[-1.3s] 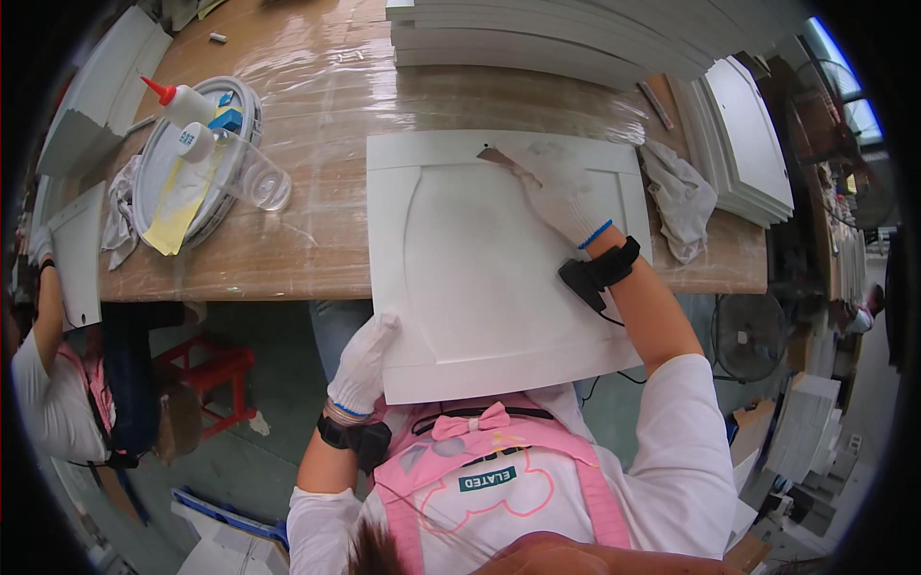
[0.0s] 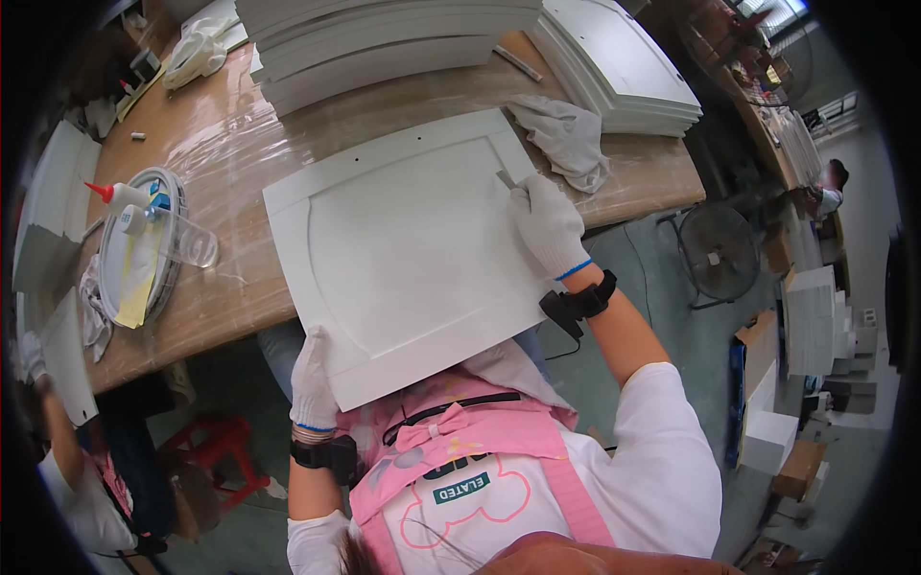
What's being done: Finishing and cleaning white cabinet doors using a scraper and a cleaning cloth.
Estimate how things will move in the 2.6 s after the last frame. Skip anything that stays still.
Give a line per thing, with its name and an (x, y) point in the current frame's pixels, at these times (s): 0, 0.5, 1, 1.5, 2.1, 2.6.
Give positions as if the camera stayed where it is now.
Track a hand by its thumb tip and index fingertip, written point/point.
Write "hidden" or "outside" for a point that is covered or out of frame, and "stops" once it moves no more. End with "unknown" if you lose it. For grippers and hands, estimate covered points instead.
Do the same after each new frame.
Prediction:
thin metal scraper blade: (509, 183) (500, 156) (503, 153) (502, 146) (582, 251) (572, 268)
left hand: (315, 331)/(336, 320) (321, 334)/(341, 322) (326, 331)/(344, 317) (326, 333)/(344, 319) (313, 333)/(332, 324) (315, 348)/(332, 340)
right hand: (520, 191)/(529, 191) (509, 176)/(514, 174) (514, 175)/(519, 172) (507, 165)/(516, 162) (598, 256)/(594, 256) (586, 277)/(586, 265)

